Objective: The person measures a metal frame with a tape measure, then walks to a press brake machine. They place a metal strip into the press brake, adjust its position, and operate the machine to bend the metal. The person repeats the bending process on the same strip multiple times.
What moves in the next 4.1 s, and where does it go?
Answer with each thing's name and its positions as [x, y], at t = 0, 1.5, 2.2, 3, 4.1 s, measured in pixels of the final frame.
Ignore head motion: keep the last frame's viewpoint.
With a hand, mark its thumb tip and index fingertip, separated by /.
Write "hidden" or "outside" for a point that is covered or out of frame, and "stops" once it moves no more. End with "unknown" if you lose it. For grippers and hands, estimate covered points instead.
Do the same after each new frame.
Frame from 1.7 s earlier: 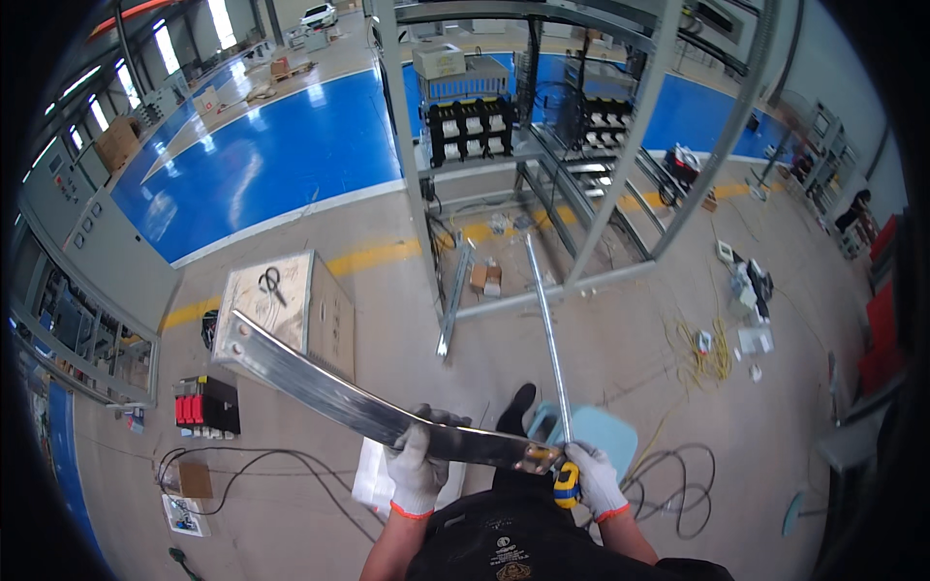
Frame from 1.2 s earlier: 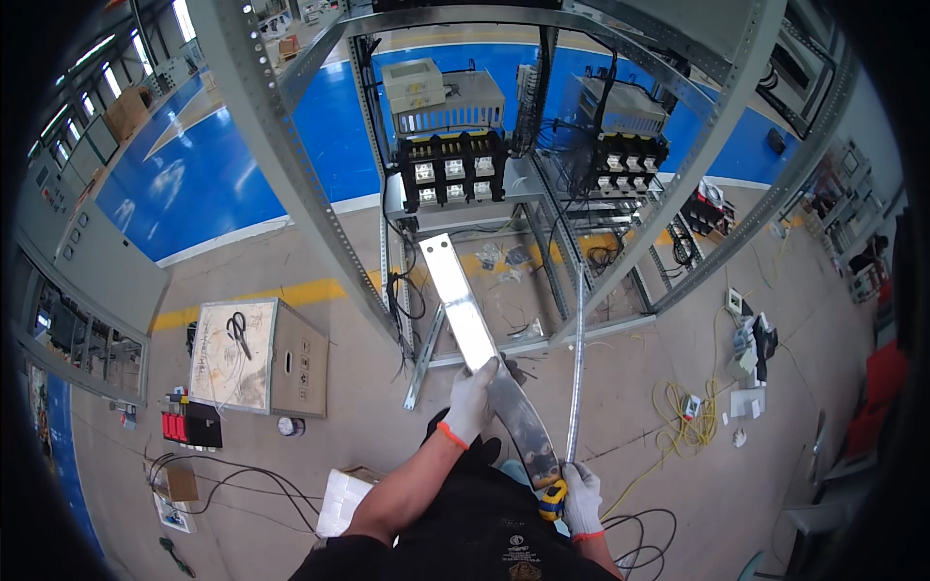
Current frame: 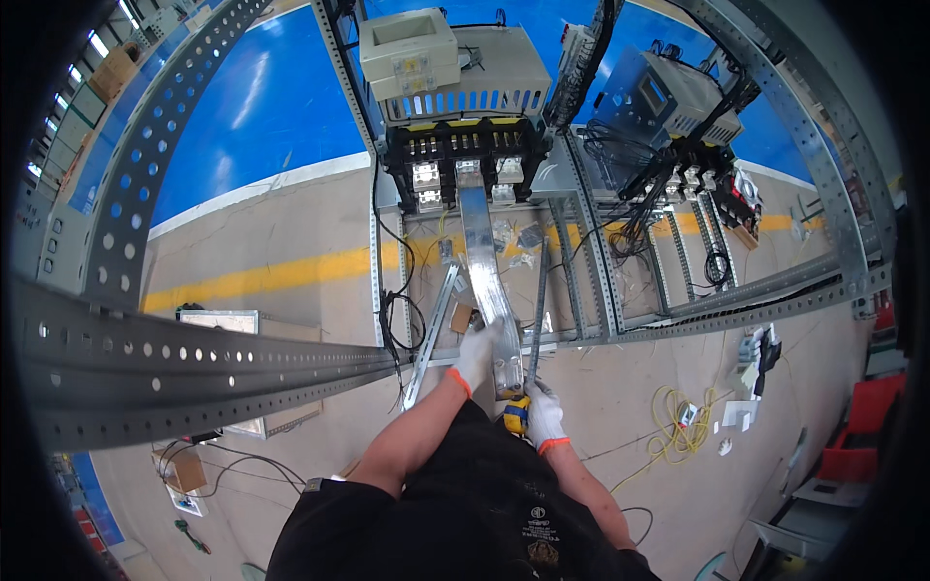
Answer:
yellow and blue tape measure: [517, 415] [536, 420] [532, 414] [590, 494] [574, 478]
left hand: [493, 317]/[498, 317] [504, 368]/[486, 342] [512, 362]/[513, 351] [509, 350]/[512, 350] [496, 354]/[488, 332]
right hand: [526, 380]/[523, 377] [547, 389]/[537, 386] [537, 382]/[528, 379] [583, 478]/[574, 478] [579, 457]/[572, 453]

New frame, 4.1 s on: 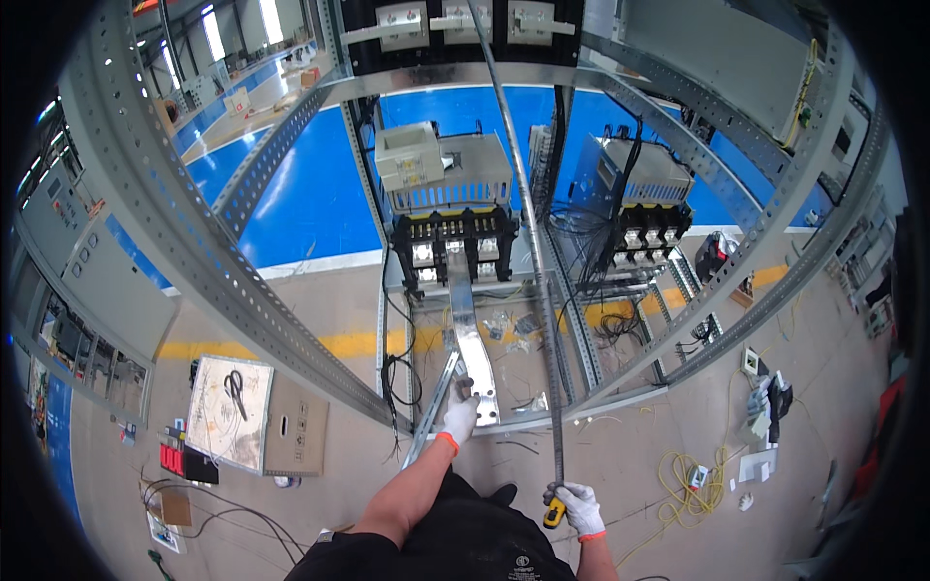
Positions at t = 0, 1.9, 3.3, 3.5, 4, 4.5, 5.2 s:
yellow and blue tape measure: [555, 511] [497, 466] stops
right hand: [558, 490]/[551, 487] [501, 444]/[496, 442] stops

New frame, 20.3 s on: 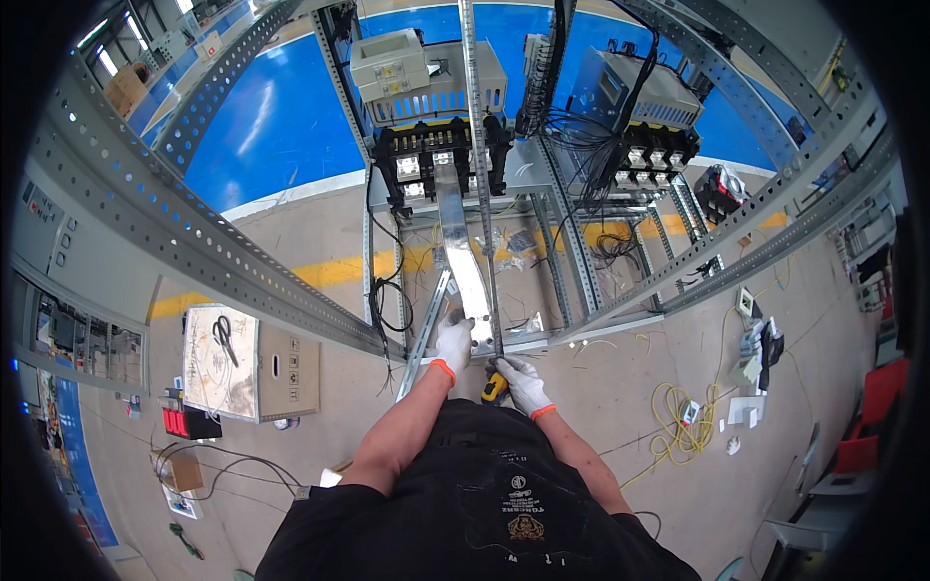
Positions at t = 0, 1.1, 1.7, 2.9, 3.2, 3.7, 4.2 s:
bent silver metal strip: [458, 250] [462, 248] [447, 254] [593, 473] [559, 565] outside outside
yellow and blue tape measure: [494, 386] [533, 418] [502, 511] [375, 538] [368, 563] outside outside
left hand: [470, 320]/[467, 309] [481, 311]/[487, 294] [441, 253]/[473, 260] [558, 469]/[572, 475] [541, 560]/[550, 560] outside outside
right hand: [497, 361]/[491, 359] [536, 386]/[527, 387] [517, 485]/[506, 483] [382, 554]/[393, 547] [368, 577]/[380, 573] outside outside

